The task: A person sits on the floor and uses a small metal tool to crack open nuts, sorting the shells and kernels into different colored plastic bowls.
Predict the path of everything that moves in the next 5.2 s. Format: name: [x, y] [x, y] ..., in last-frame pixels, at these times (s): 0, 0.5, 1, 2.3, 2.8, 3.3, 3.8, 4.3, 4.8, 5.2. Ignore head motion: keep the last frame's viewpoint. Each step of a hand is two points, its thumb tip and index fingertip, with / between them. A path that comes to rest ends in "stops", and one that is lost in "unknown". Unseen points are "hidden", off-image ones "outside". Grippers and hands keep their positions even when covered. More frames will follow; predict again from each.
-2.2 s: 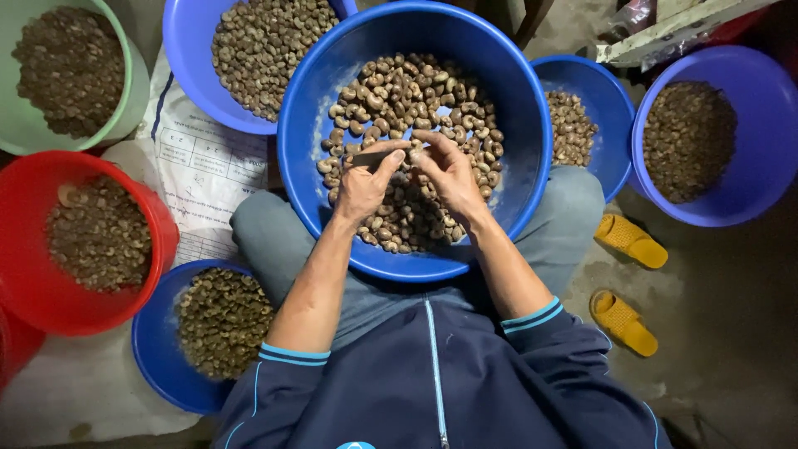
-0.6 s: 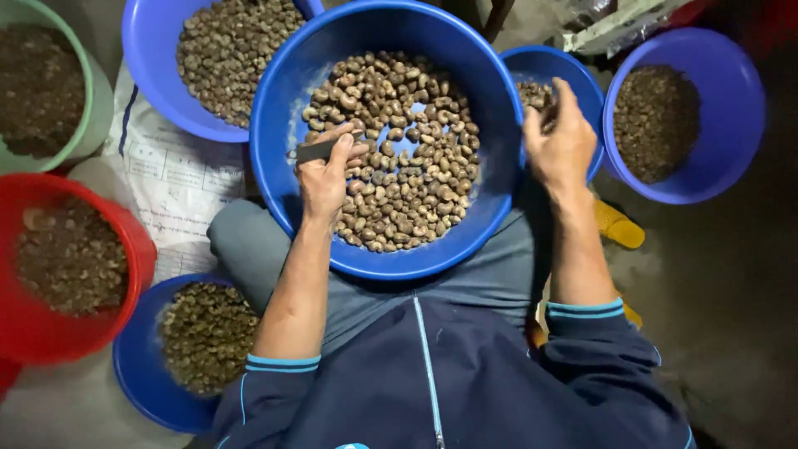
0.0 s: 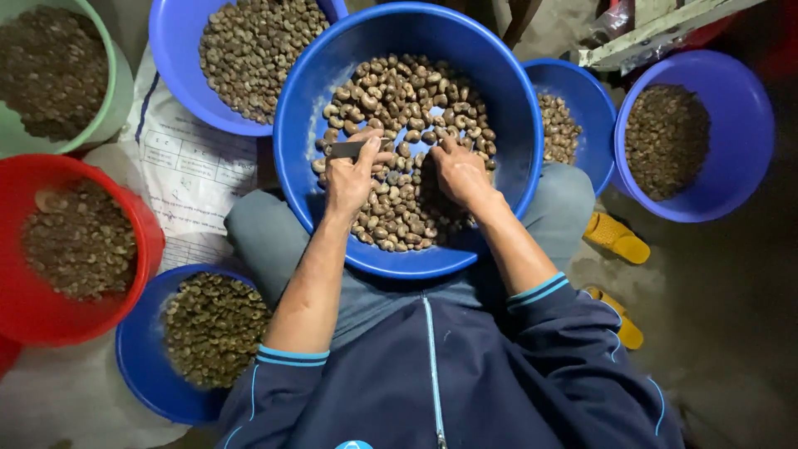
small metal knife: [353, 148] [361, 154] [369, 157] [369, 160] [357, 149] [352, 150] [359, 149] [369, 158] stops
brown cashew nut: hidden [419, 150] [413, 152] [410, 156] [532, 120] hidden hidden hidden hidden hidden
left hand: [376, 136]/[383, 132] [390, 144]/[398, 137] [404, 151]/[410, 145] [404, 148]/[411, 140] [382, 138]/[388, 130] [375, 140]/[380, 131] [384, 144]/[388, 136] [402, 151]/[412, 143] [402, 154]/[408, 147] [398, 155]/[405, 148]
right hand: [443, 166]/[439, 158] [427, 155]/[421, 143] [416, 162]/[416, 138] [419, 160]/[408, 145] [529, 121]/[535, 104] [451, 154]/[456, 138] [432, 151]/[438, 145] [420, 158]/[412, 141] stops

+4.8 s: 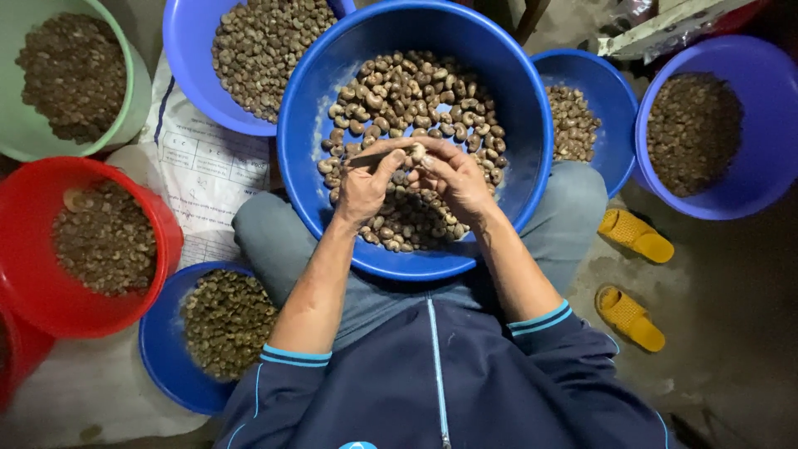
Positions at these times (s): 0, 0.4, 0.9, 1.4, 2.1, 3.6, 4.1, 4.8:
small metal knife: [369, 158] [374, 158] [371, 157] [350, 151] [355, 151] [374, 158] stops
pale cashew nut: [418, 152] [416, 149] [416, 152] [534, 107] hidden hidden hidden hidden
left hand: [407, 154]/[415, 146] [404, 154]/[412, 147] [400, 154]/[407, 146] [376, 146]/[378, 137] [378, 137]/[384, 130] [406, 151]/[413, 143] stops
right hand: [427, 159]/[419, 140] [422, 156]/[419, 137] [415, 165]/[421, 141] [526, 116]/[537, 97] [403, 167]/[403, 153] [422, 151]/[416, 137] [425, 150]/[414, 135] [420, 155]/[420, 135]

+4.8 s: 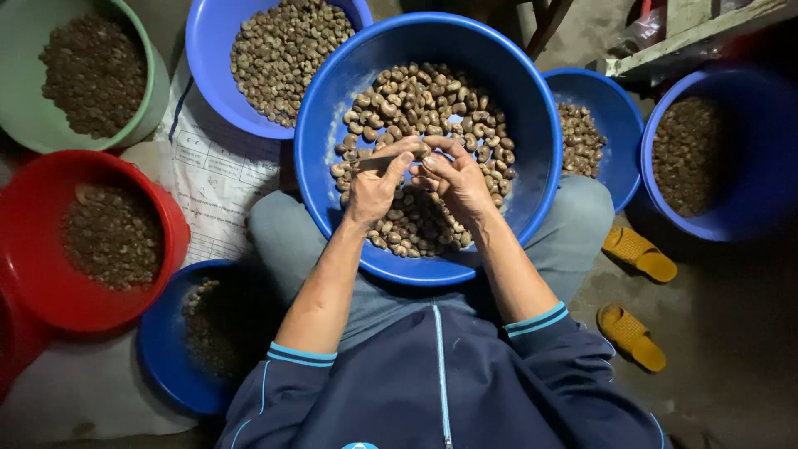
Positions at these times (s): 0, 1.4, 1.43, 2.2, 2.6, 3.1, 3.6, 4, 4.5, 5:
small metal knife: [380, 162] [350, 146] [349, 146] [352, 146] [383, 159] [379, 161] [375, 159] [371, 157] [373, 159] [363, 157]
brown cashew nut: hidden hidden hidden hidden [422, 155] [418, 154] [419, 154] [413, 153] [413, 156] [439, 154]
left hand: [411, 153]/[418, 146] [372, 130]/[377, 123] [371, 130]/[376, 122] [382, 136]/[382, 126] [417, 152]/[421, 143] [411, 157]/[415, 148] [403, 157]/[407, 148] [403, 152]/[407, 142] [409, 156]/[412, 148] [396, 149]/[399, 142]
right hand: [429, 160]/[429, 141] [548, 137]/[568, 110] [537, 139]/[551, 115] [402, 166]/[395, 154] [426, 158]/[421, 145] [416, 166]/[419, 142] [413, 168]/[418, 149] [416, 165]/[419, 146] [414, 166]/[414, 156] [443, 156]/[440, 146]

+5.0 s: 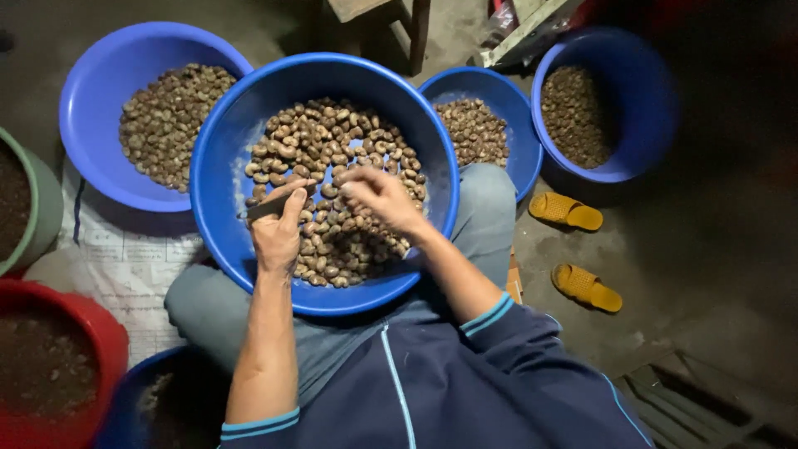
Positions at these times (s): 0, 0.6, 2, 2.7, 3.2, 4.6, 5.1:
small metal knife: [271, 207] [253, 200] [213, 218] [280, 209] [281, 210] [269, 209] [237, 206]
brown cashew nut: hidden hidden hidden [326, 196] [324, 198] [331, 180] hidden
left hand: [301, 191]/[303, 184] [269, 180]/[273, 171] [233, 193]/[238, 181] [308, 199]/[317, 189] [312, 199]/[318, 191] [297, 193]/[301, 185] [253, 184]/[256, 173]
right hand: [349, 186]/[345, 177] [411, 181]/[403, 169] [311, 218]/[304, 205] [326, 210]/[321, 180] [323, 212]/[327, 185] [340, 184]/[334, 178] [421, 142]/[421, 128]

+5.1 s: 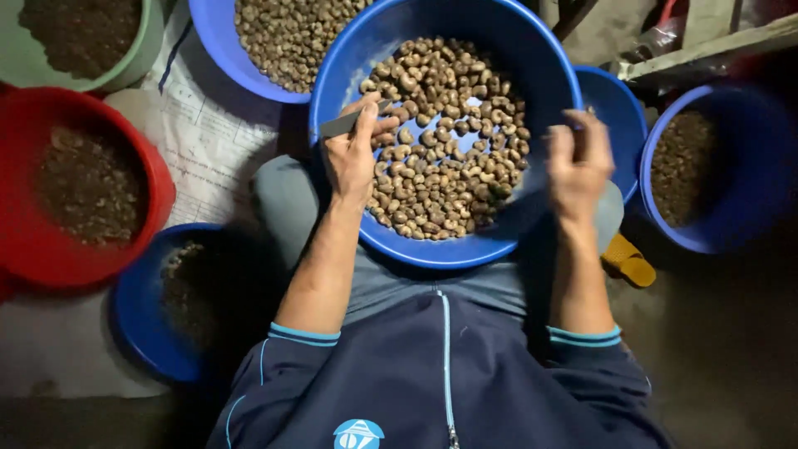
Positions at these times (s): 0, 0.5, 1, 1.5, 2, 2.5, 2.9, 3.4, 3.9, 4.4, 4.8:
small metal knife: [345, 123] [353, 130] [359, 131] [364, 140] [385, 143] [383, 143] [383, 144] [387, 144] [382, 144] [365, 132] [368, 129]
brown cashew nut: hidden hidden hidden [417, 126] [425, 133] [423, 141] [422, 142] [423, 141] [420, 139] [588, 113] hidden
left hand: [371, 108]/[374, 97] [384, 118]/[383, 108] [389, 122]/[388, 110] [399, 134]/[404, 123] [416, 137]/[420, 131] [418, 140]/[421, 133] [417, 139]/[419, 132] [420, 139]/[425, 130] [413, 140]/[417, 132] [401, 122]/[403, 113] [394, 122]/[406, 113]
right hand: [557, 128]/[564, 114] [418, 155]/[411, 150] [417, 163]/[414, 158] [425, 136]/[427, 123] [421, 142]/[428, 118] [419, 148]/[424, 123] [419, 152]/[424, 127] [428, 148]/[425, 131] [418, 147]/[418, 130] [575, 124]/[591, 106] [516, 147]/[513, 136]

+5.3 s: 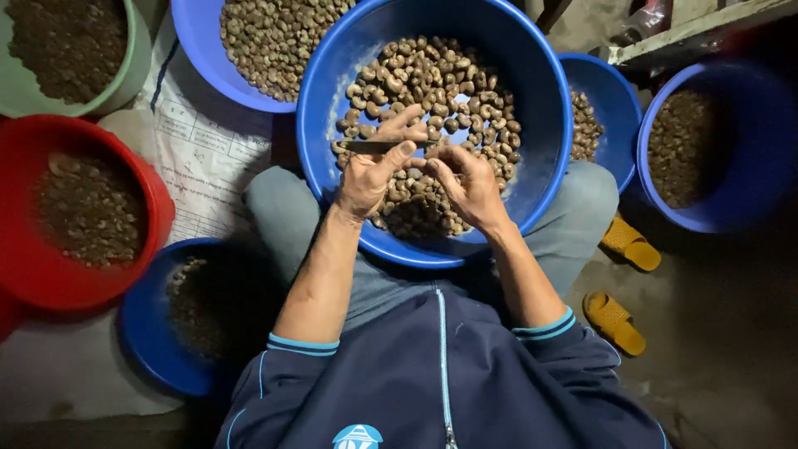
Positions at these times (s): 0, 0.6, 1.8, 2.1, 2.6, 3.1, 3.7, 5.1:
small metal knife: [377, 146] [389, 155] [362, 135] [366, 133] [374, 141] [380, 145] stops
left hand: [412, 144]/[422, 136] [420, 155]/[432, 147] [393, 128]/[395, 117] [396, 128]/[398, 120] [406, 136]/[406, 128] [415, 137]/[418, 130] stops
right hand: [435, 162]/[429, 155] [439, 167]/[441, 164] [419, 202]/[409, 190] [419, 202]/[407, 189] [426, 142]/[426, 135] [424, 143]/[424, 128] [423, 151]/[426, 126] [416, 151]/[429, 140]

